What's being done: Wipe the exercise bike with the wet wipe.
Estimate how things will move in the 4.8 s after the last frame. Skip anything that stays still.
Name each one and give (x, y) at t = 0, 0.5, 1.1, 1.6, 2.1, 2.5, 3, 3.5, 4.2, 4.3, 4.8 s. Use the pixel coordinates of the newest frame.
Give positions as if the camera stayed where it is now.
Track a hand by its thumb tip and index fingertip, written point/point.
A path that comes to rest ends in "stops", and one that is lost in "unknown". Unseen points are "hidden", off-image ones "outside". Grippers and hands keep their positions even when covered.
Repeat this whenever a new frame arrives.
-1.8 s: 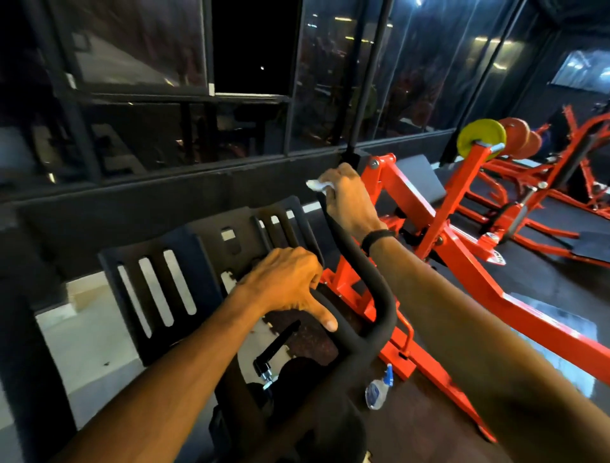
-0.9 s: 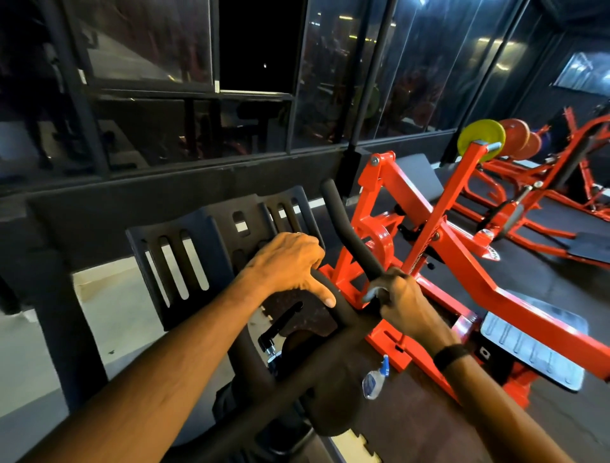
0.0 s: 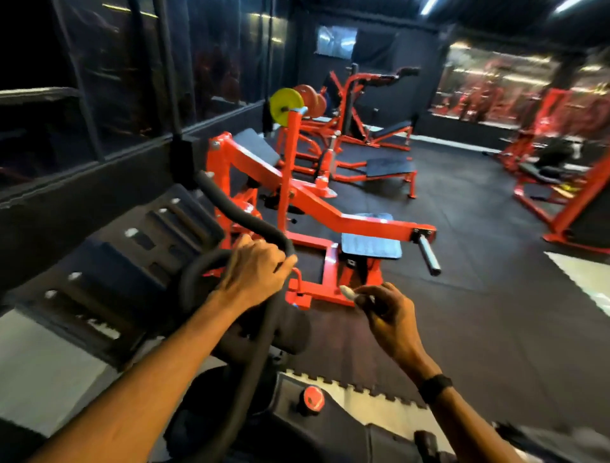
white wet wipe: (349, 293) (560, 421) outside (536, 398) (500, 424) (536, 433) (577, 429) (544, 403) outside (607, 453) (587, 460)
left hand: (293, 255)/(270, 273) (565, 432)/(535, 430) (559, 446)/(533, 411) (517, 411)/(505, 408) (512, 453)/(505, 434) outside/(515, 442) outside outside outside stops
right hand: (354, 299)/(351, 294) (598, 447)/(590, 433) outside (558, 405)/(546, 400) (512, 427)/(503, 425) (540, 421)/(539, 432) (578, 418)/(583, 435) (546, 399)/(545, 412) (603, 439)/outside (592, 436)/(603, 451) (583, 445)/(589, 457)

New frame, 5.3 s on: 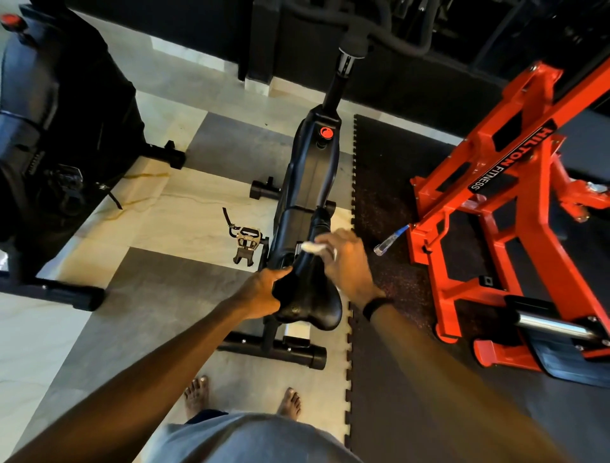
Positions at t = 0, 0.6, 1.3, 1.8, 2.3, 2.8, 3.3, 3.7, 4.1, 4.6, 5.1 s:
white wet wipe: (314, 248) (296, 297) (296, 262) (295, 230) (283, 272) (272, 315) (307, 321) (338, 325) (334, 280) (334, 309) (298, 293)
left hand: (274, 307)/(286, 266) (269, 308)/(280, 280) (271, 306)/(257, 294) (253, 276)/(249, 275) (251, 270)/(255, 274) (267, 271)/(271, 271) (287, 279)/(284, 276) stops
right hand: (325, 248)/(317, 239) (310, 311)/(297, 299) (309, 277)/(299, 259) (305, 236)/(301, 229) (285, 285)/(281, 274) (288, 316)/(275, 315) (319, 320)/(308, 317) (354, 321)/(341, 319) (344, 283)/(339, 279) (337, 321)/(337, 309) (296, 303)/(297, 295)

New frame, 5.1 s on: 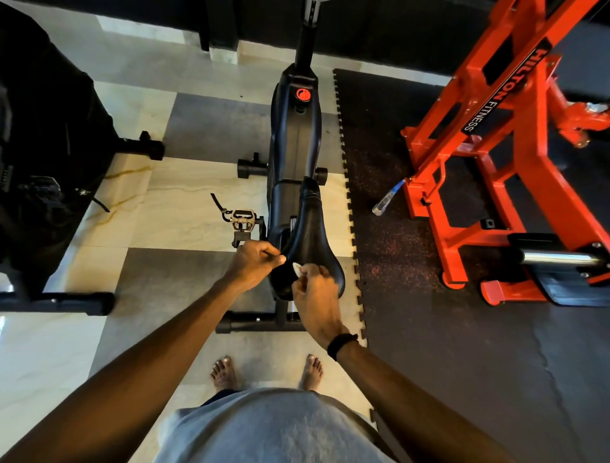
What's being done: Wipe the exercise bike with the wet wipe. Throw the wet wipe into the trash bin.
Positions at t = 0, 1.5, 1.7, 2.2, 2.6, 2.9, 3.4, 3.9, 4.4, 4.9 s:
white wet wipe: (298, 270) hidden hidden (80, 365) outside hidden hidden hidden hidden hidden
left hand: (281, 260)/(279, 257) (255, 301)/(270, 299) (253, 310)/(264, 309) (59, 399)/(55, 397) unknown
right hand: (298, 280)/(298, 272) (281, 259)/(279, 259) (277, 280)/(280, 284) (62, 388)/(58, 383) unknown

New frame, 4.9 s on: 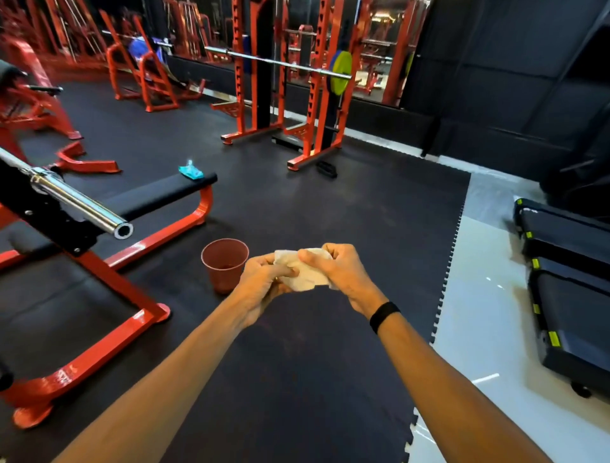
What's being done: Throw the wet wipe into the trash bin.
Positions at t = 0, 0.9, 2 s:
white wet wipe: (303, 270) (259, 178) (215, 186)
left hand: (294, 273)/(298, 261) (253, 178)/(254, 169) (201, 170)/(201, 167)
right hand: (299, 253)/(315, 267) (255, 168)/(254, 175) (220, 170)/(225, 174)

